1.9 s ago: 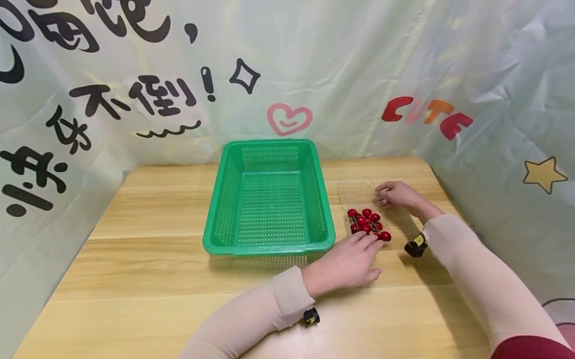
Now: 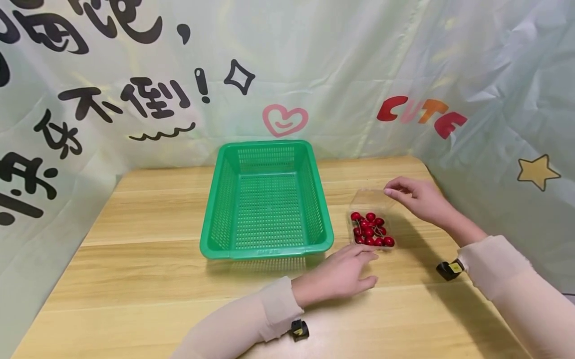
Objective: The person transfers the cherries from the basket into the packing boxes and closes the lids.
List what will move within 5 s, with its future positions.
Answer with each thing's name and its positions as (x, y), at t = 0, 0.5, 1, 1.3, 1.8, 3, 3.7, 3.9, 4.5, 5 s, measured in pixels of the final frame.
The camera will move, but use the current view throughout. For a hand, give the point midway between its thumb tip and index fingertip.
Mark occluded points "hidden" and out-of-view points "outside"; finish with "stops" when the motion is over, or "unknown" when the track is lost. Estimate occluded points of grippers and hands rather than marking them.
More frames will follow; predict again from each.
left hand: (384, 268) (372, 260) (361, 246) (362, 243) (368, 243) (364, 244) (371, 252) (383, 254) (400, 245) (395, 242)
right hand: (392, 192) (388, 206) (384, 218) (378, 225) (375, 230) (372, 233) (378, 231) (383, 230) (401, 224) (402, 235)

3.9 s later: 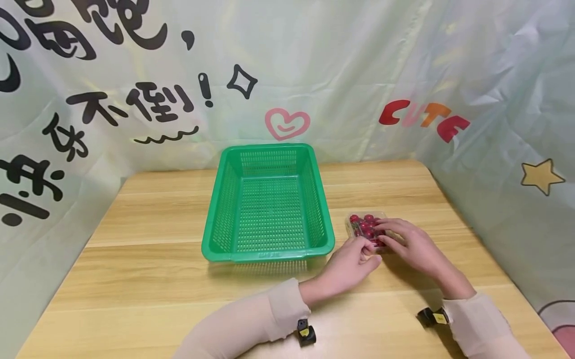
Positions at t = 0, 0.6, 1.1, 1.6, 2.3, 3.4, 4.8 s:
left hand: (384, 257) (401, 249) (397, 245) (391, 245) (390, 246) stops
right hand: (385, 233) (403, 228) (404, 239) (402, 244) stops

